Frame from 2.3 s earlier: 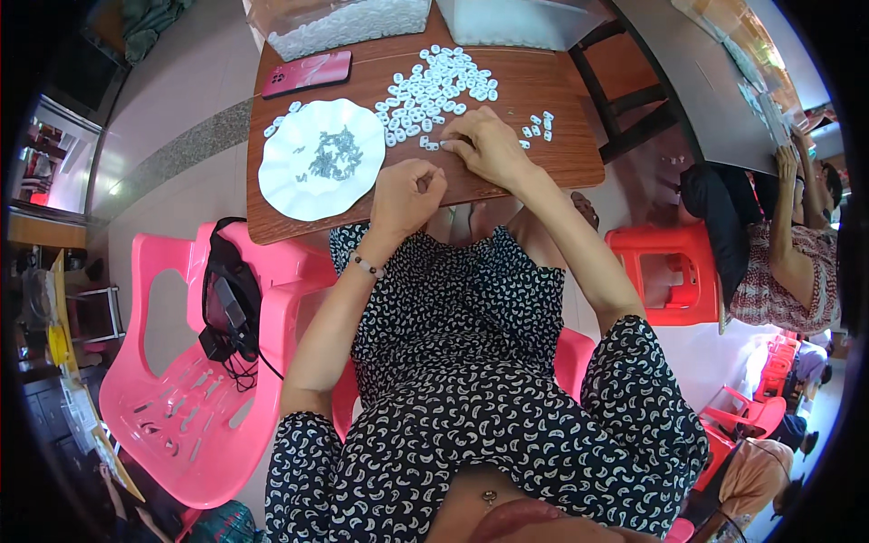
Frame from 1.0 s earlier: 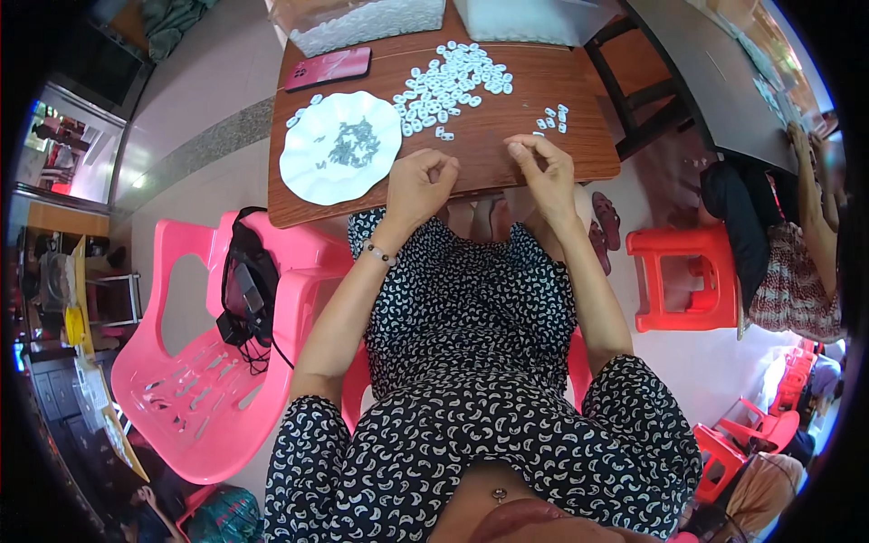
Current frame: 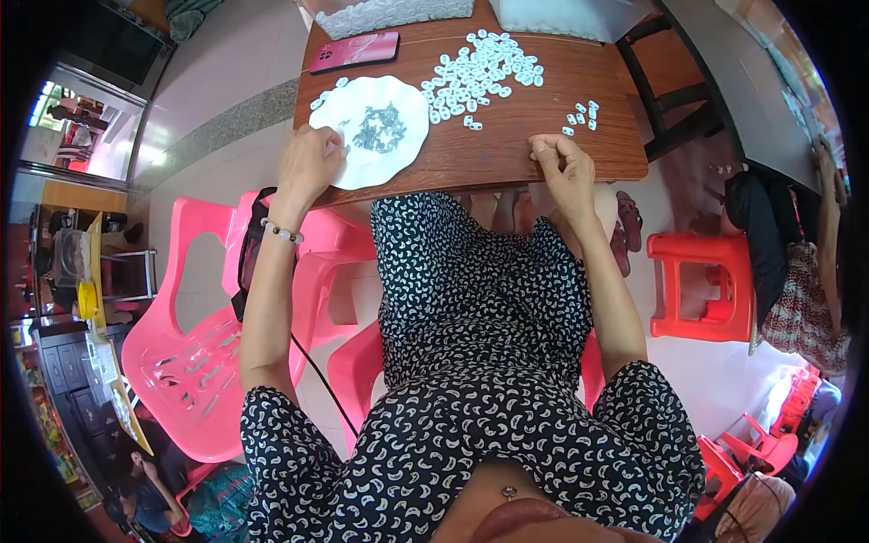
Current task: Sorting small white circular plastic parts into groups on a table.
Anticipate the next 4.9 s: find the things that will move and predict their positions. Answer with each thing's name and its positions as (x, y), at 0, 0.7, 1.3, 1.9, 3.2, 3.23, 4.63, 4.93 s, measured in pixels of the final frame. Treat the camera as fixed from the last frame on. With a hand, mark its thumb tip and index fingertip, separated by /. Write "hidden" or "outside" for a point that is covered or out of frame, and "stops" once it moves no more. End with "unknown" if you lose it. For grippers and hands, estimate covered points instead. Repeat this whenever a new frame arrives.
tiny metal spring: hidden hidden hidden hidden (493, 159) (492, 160) (499, 178) (498, 180)
left hand: (337, 147)/(331, 141) (345, 121)/(348, 123) (481, 149)/(476, 134) (477, 159)/(476, 152) (477, 160)/(481, 162) (477, 160)/(482, 162) (494, 171)/(496, 171) (493, 171)/(495, 174)
right hand: (537, 143)/(537, 140) (536, 143)/(536, 141) (505, 168)/(505, 152) (504, 171)/(506, 165) (519, 158)/(511, 159) (519, 159)/(510, 161) (512, 170)/(510, 179) (511, 172)/(508, 181)

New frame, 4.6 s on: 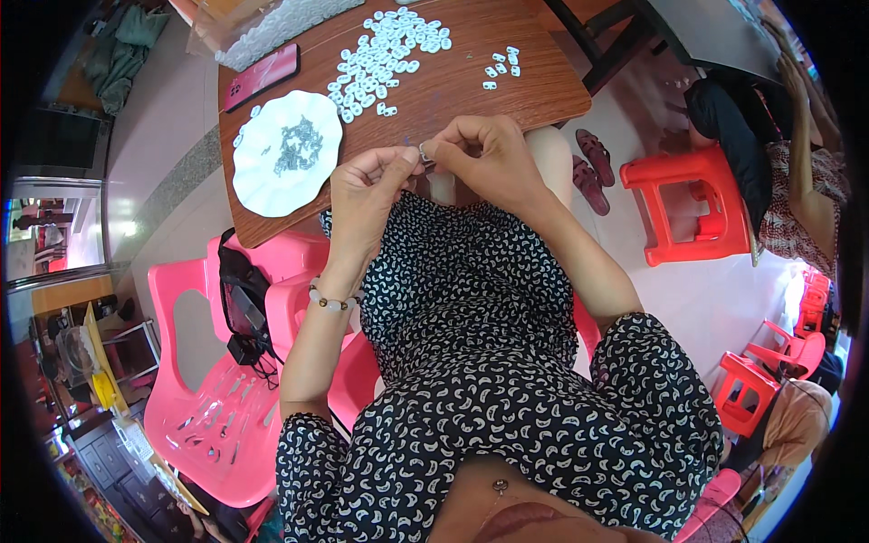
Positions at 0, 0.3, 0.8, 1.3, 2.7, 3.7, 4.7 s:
small white plastic insert: (425, 152) (425, 154) (425, 158) (424, 151) (422, 155) (423, 151) (461, 106)
tiny metal spring: (421, 159) (421, 161) (421, 165) (419, 158) (417, 159) (417, 156) (450, 106)
left hand: (412, 154)/(417, 153) (411, 154)/(417, 155) (412, 156)/(418, 159) (392, 146)/(418, 158) (407, 155)/(419, 162) (406, 150)/(415, 158) (400, 89)/(398, 79)
right hand: (430, 147)/(434, 156) (431, 149)/(433, 158) (427, 152)/(431, 160) (429, 146)/(432, 152) (428, 148)/(434, 161) (427, 147)/(434, 160) (469, 103)/(466, 116)

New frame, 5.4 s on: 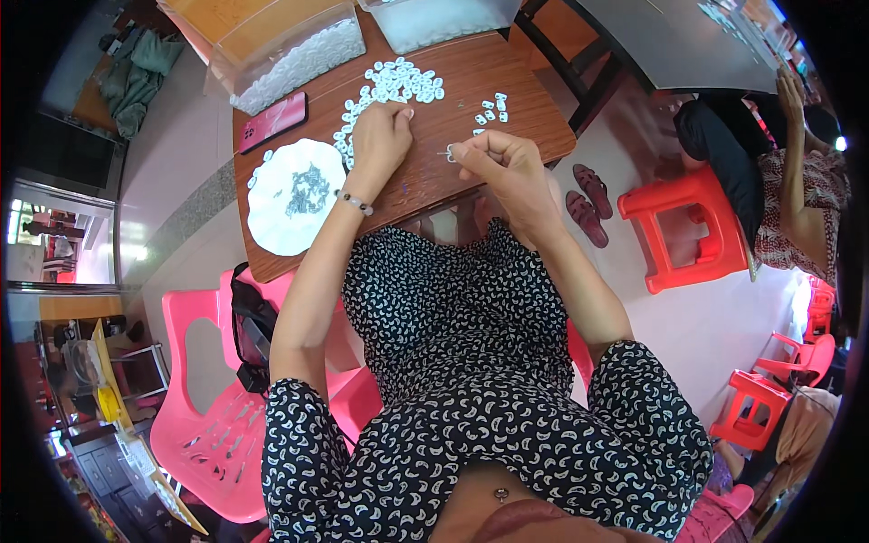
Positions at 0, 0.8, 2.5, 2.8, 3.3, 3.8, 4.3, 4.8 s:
small white plastic insert: (452, 152) (433, 178) (421, 190) (420, 192) (424, 204) stops
white oval two-hole plastic shell: hidden (411, 178) (414, 189) (415, 191) (416, 204) (415, 204) (419, 202) (425, 205)
tiny metal spring: (441, 153) (423, 179) hidden hidden hidden hidden hidden hidden
left hand: (407, 115)/(406, 110) (397, 175)/(413, 173) (398, 186)/(417, 188) (402, 189)/(419, 193) (399, 197)/(420, 206) (399, 199)/(422, 209) (404, 202)/(420, 215) (415, 202)/(422, 217)
right hand: (458, 148)/(457, 160) (437, 172)/(447, 186) (426, 188)/(431, 199) (426, 192)/(432, 200) (422, 212)/(398, 181) (421, 216)/(395, 192) (424, 211)/(403, 197) (420, 216)/(394, 195)

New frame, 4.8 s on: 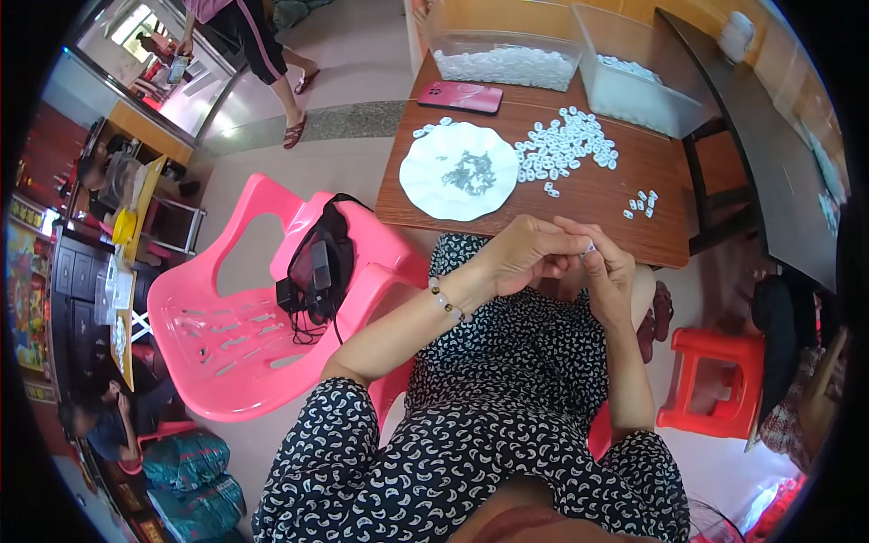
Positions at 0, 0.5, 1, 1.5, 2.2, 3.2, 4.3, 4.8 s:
small white plastic insert: (591, 248) (582, 239) (591, 246) (594, 246) (589, 243) (577, 236) hidden hidden
white oval two-hole plastic shell: (589, 247) (578, 237) (589, 244) (592, 245) (585, 240) (575, 234) hidden hidden
left hand: (583, 240)/(579, 254) (566, 232)/(570, 248) (575, 234)/(579, 251) (581, 239)/(585, 251) (571, 225)/(578, 248) (566, 223)/(570, 244) (560, 219)/(552, 233) (559, 222)/(551, 233)
right hand: (589, 253)/(566, 224) (581, 241)/(559, 222) (590, 251)/(567, 225) (590, 249)/(573, 229) (592, 251)/(570, 218) (576, 242)/(564, 217) (644, 62)/(637, 63) (562, 193)/(562, 185)

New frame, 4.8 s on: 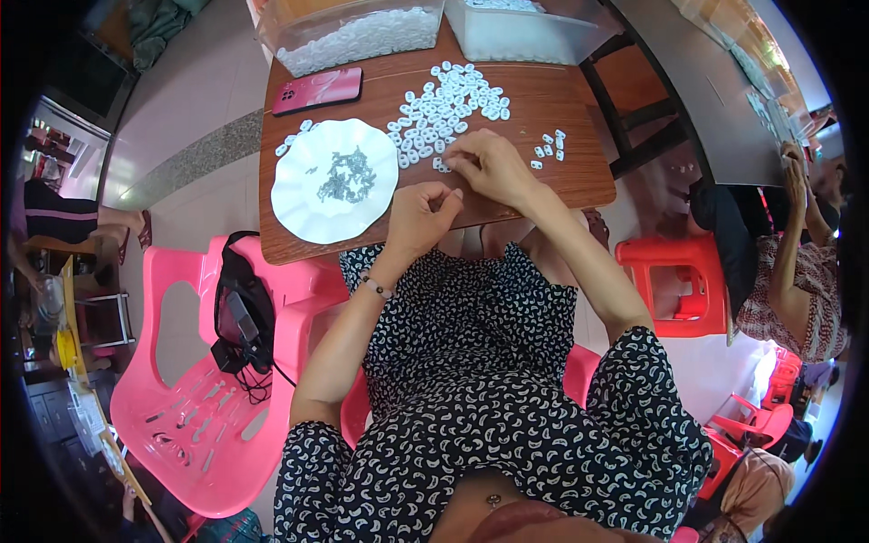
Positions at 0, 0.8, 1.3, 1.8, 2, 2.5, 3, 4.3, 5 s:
small white plastic insert: (445, 167) hidden hidden hidden hidden hidden (506, 207) hidden hidden
left hand: (459, 196)/(454, 209) (458, 195)/(456, 206) (399, 123)/(394, 117) (403, 129)/(393, 129) (404, 121)/(395, 122) (404, 128)/(403, 132) (421, 159)/(418, 149) (343, 181)/(339, 178) (338, 173)/(338, 171)
right hand: (454, 162)/(451, 154) (484, 171)/(484, 161) (511, 199)/(511, 194) (501, 207)/(502, 203) (498, 208)/(499, 205) (494, 207)/(494, 198) (494, 210)/(496, 199) (503, 202)/(501, 201) (502, 195)/(498, 197)

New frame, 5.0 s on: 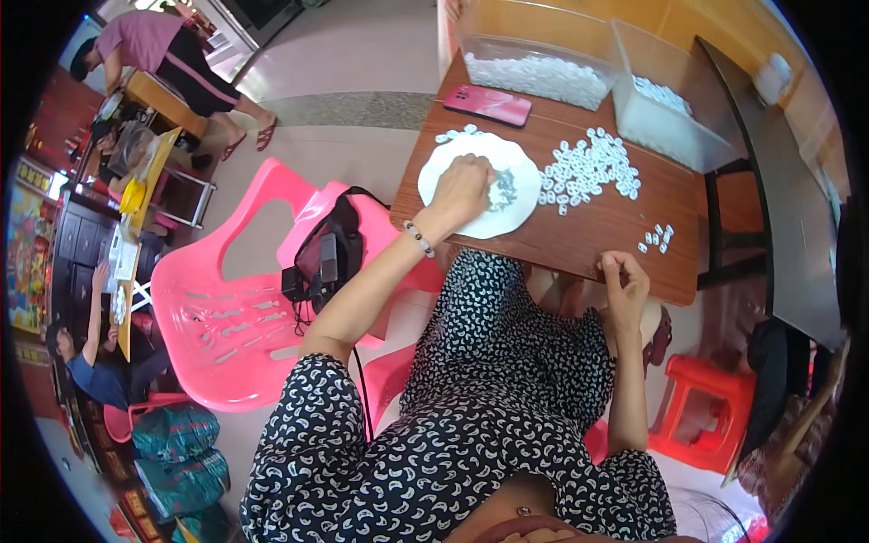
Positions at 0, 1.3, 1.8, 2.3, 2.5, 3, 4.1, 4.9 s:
left hand: (485, 179)/(485, 178) (579, 228)/(578, 238) (584, 235)/(583, 241) (574, 243)/(575, 248) (585, 251)/(585, 257) (585, 256)/(582, 262) stops
right hand: (607, 257)/(603, 258) (588, 236)/(588, 231) (601, 245)/(597, 242) (596, 257)/(589, 259) (603, 259)/(596, 264) (600, 262)/(594, 267) (598, 267)/(592, 274) (597, 269)/(591, 277)

